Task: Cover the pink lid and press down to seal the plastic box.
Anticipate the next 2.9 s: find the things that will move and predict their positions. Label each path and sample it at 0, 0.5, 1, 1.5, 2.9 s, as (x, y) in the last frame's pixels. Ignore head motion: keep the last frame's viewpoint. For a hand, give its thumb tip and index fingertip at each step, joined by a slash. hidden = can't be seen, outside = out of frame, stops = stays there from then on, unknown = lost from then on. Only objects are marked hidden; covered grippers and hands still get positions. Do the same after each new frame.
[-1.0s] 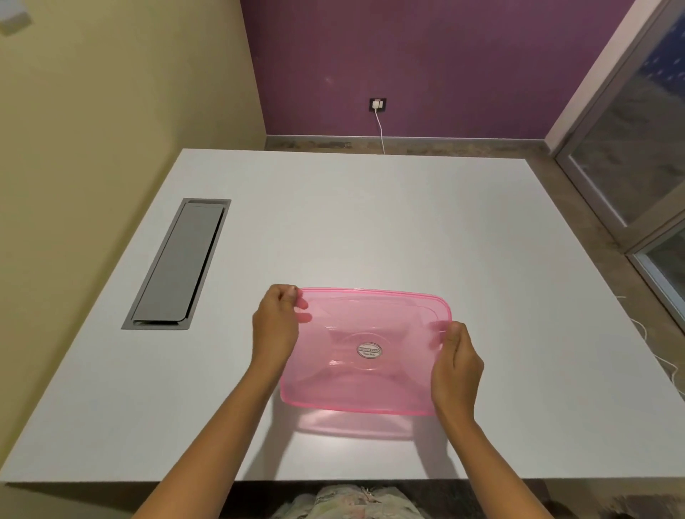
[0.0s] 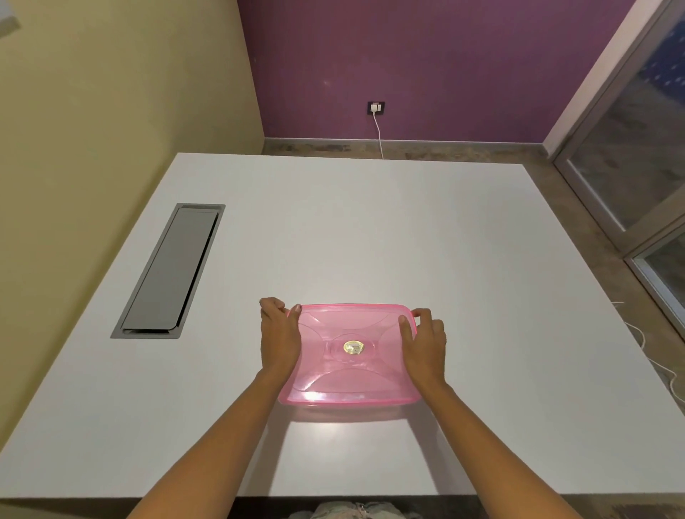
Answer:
left hand: (294, 305)/(285, 308) (292, 300)/(295, 314) (285, 297)/(288, 313) (281, 299)/(284, 310) (323, 333)/(306, 304)
right hand: (406, 318)/(411, 317) (414, 299)/(409, 312) (416, 301)/(406, 315) (417, 303)/(408, 315) (385, 323)/(395, 301)

